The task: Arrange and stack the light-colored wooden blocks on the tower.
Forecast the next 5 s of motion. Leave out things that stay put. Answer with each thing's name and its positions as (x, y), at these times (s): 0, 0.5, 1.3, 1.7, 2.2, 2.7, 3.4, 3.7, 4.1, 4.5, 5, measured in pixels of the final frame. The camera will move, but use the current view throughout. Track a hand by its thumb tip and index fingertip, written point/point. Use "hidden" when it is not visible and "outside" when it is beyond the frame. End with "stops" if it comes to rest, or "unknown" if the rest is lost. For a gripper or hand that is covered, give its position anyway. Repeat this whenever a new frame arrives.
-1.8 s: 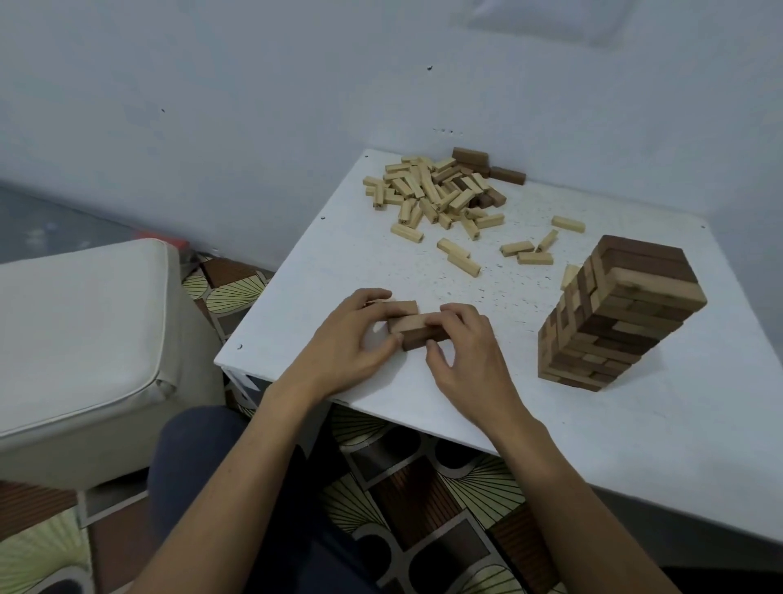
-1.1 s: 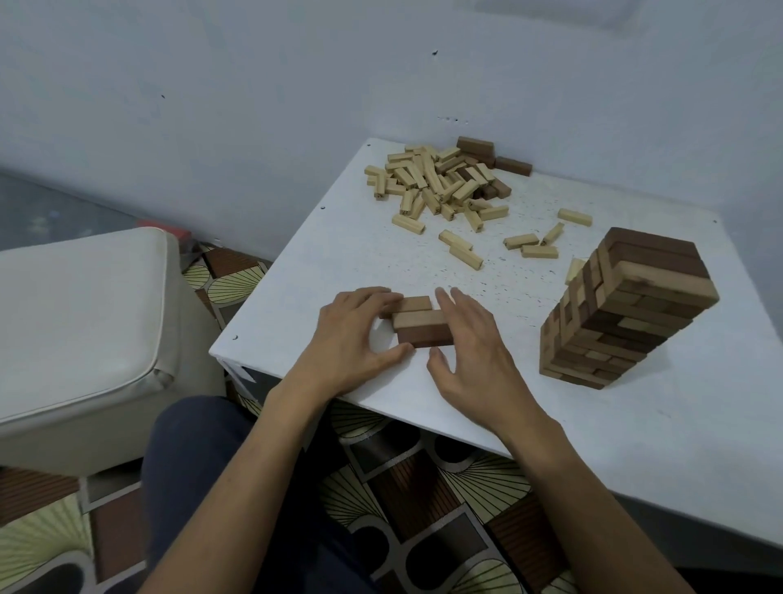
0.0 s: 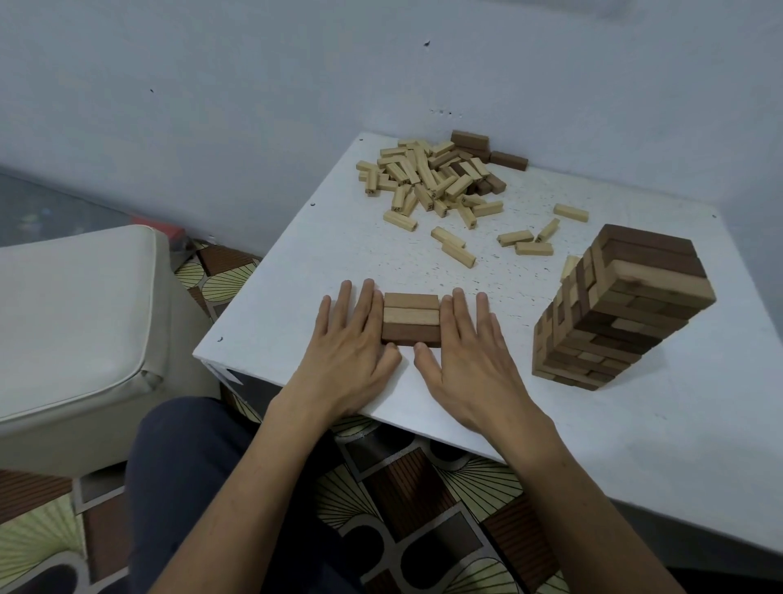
row of three wooden blocks (tan, pale, dark): (411, 317) (408, 320) (416, 332) (416, 334) (406, 340) (536, 306) (676, 248) (670, 246) (664, 249) stops
left hand: (391, 343)/(377, 282) (411, 355)/(397, 284) (413, 361)/(420, 287) (414, 361)/(420, 286) (402, 375)/(412, 275) (522, 359)/(563, 199) (671, 285)/(696, 164) (663, 283)/(686, 164) (658, 284)/(678, 172) (651, 293)/(683, 159) (638, 296)/(676, 174)
right hand: (419, 339)/(450, 288) (442, 343)/(432, 326) (425, 359)/(426, 295) (419, 364)/(424, 294) (407, 378)/(413, 287) (548, 376)/(539, 231) (701, 294)/(685, 196) (696, 289)/(681, 191) (684, 293)/(674, 196) (691, 300)/(685, 188) (677, 300)/(670, 194)

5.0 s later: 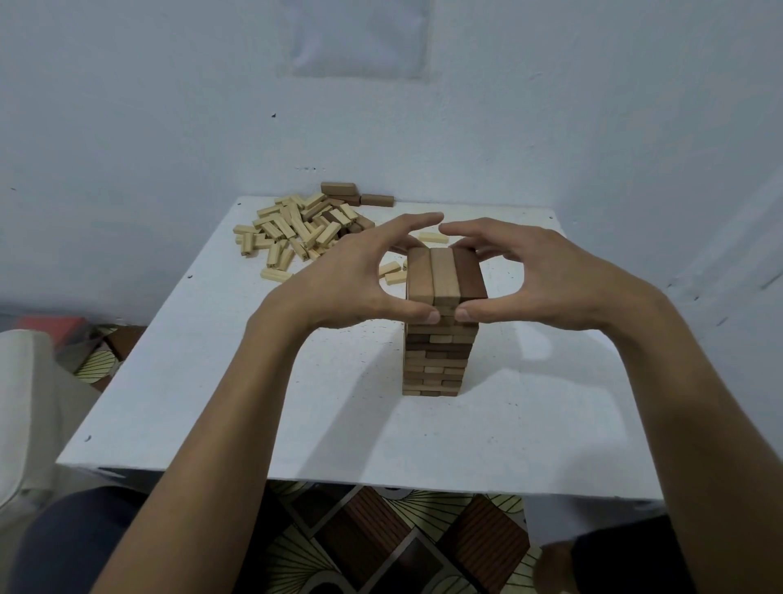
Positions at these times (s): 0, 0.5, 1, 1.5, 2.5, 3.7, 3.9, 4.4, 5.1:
left hand: (432, 316)/(440, 213) (434, 318)/(434, 212) (327, 319)/(323, 265) (279, 236)/(287, 223) (319, 215)/(331, 220) (331, 233)/(331, 208) (325, 234)/(328, 208) (325, 229)/(325, 203) (305, 227)/(301, 202)
right hand: (455, 314)/(438, 229) (454, 303)/(443, 209) (341, 275)/(338, 220) (318, 221)/(315, 206) (348, 223)/(352, 221) (336, 221)/(346, 210) (330, 230)/(345, 213) (346, 214)/(353, 198) (343, 203)/(352, 188)

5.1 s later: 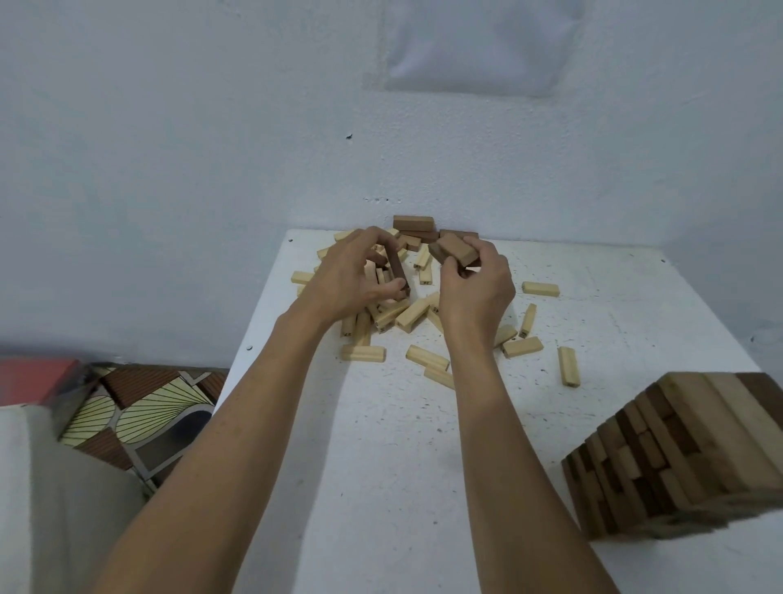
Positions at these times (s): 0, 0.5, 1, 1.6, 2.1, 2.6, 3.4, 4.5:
row of three brown wooden blocks: (428, 260) (418, 347) (430, 455) (437, 460) (433, 456) (442, 519) (443, 521) (450, 535)
left hand: (401, 285)/(396, 252) (394, 377)/(390, 327) (420, 512)/(409, 422) (452, 517)/(432, 411) (373, 460)/(417, 413) (433, 564)/(436, 468) (431, 583)/(389, 488) (435, 593)/(418, 466)
right hand: (457, 257)/(466, 236) (430, 359)/(443, 331) (446, 469)/(453, 439) (458, 474)/(461, 457) (419, 502)/(455, 451) (468, 564)/(441, 491) (463, 579)/(493, 487) (466, 573)/(462, 470)

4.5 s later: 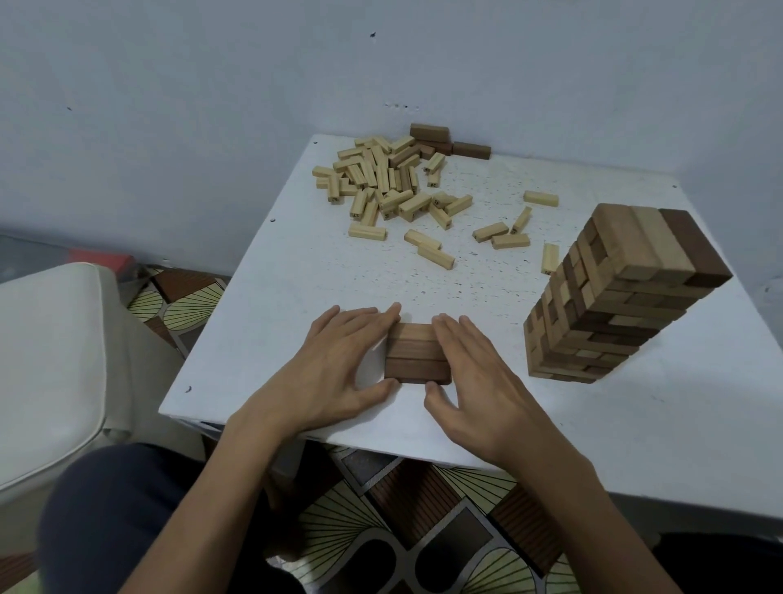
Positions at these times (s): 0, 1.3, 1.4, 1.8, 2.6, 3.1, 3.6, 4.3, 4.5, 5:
row of three brown wooden blocks: (417, 353) (656, 245) (703, 220) (693, 213) (675, 226) (669, 226) (665, 226) (668, 226) (673, 226) (679, 225)
left hand: (397, 378)/(399, 302) (619, 314)/(635, 77) (678, 285)/(685, 68) (677, 260)/(684, 104) (688, 265)/(661, 124) (629, 181)/(587, 149) (630, 191)/(607, 164) (641, 188)/(605, 167) (659, 198)/(602, 166) (641, 193)/(602, 169)
right hand: (425, 376)/(433, 308) (680, 318)/(707, 100) (731, 291)/(753, 83) (716, 257)/(735, 113) (697, 274)/(703, 142) outside/(707, 169) (768, 203)/(702, 174) (753, 211)/(702, 181) (778, 212)/(703, 176) outside/(683, 180)

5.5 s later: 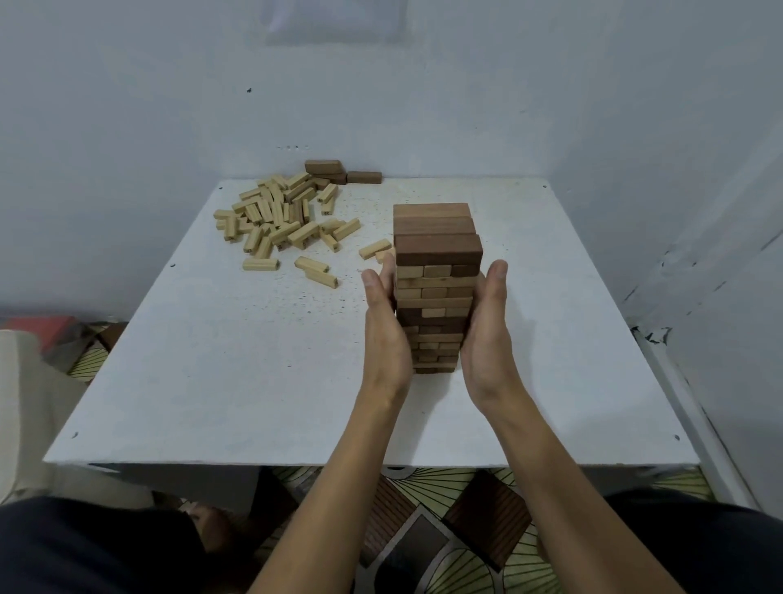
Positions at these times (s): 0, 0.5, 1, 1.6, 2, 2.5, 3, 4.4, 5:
left hand: (367, 270)/(410, 253) (371, 272)/(416, 252) (369, 282)/(411, 273) (374, 294)/(430, 282) (373, 292)/(427, 281) (372, 294)/(373, 282) (301, 349)/(312, 331) (294, 205)/(302, 202) (288, 202)/(293, 199)
right hand: (487, 257)/(438, 248) (486, 266)/(437, 246) (489, 288)/(432, 272) (479, 293)/(433, 275) (478, 294)/(430, 275) (501, 318)/(488, 302) (346, 388)/(330, 402) (334, 181)/(328, 176) (326, 179)/(325, 176)

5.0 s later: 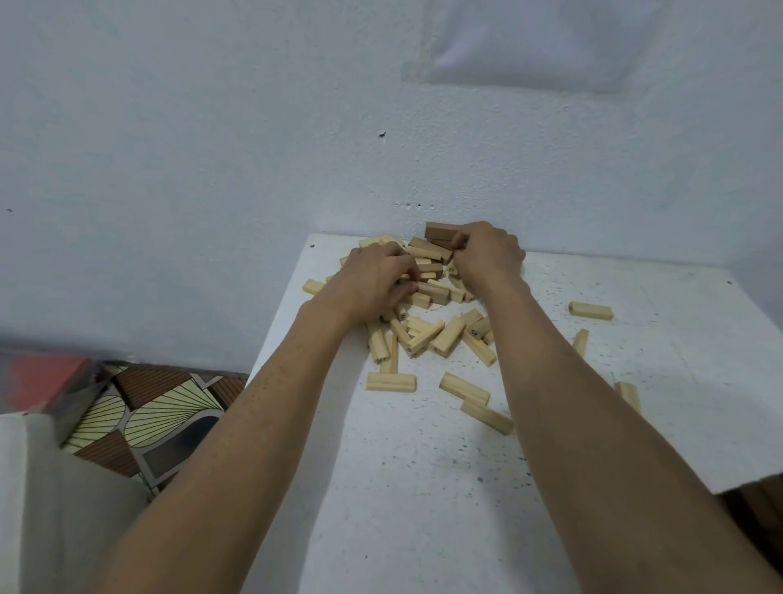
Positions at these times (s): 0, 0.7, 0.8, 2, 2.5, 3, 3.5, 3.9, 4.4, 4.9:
pair of tan wooden blocks: (428, 284) (427, 286) (425, 284) (433, 281) (442, 277) (422, 317) (403, 541) (424, 579) outside outside
dark brown wooden block: hidden (446, 242) (446, 242) (464, 258) (472, 255) (459, 297) (457, 532) (474, 578) outside (481, 590)
left hand: (414, 282)/(415, 275) (417, 282)/(413, 272) (415, 278)/(414, 272) (424, 281)/(416, 277) (428, 281)/(424, 278) (411, 331)/(404, 325) (389, 551)/(383, 536) outside/(408, 553) outside/(441, 564) outside/(421, 523)
right hand: (456, 251)/(450, 244) (438, 251)/(441, 249) (440, 252)/(443, 247) (485, 260)/(465, 256) (492, 263)/(475, 256) (490, 311)/(478, 289) (492, 552)/(476, 534) outside outside/(450, 567) outside/(448, 557)

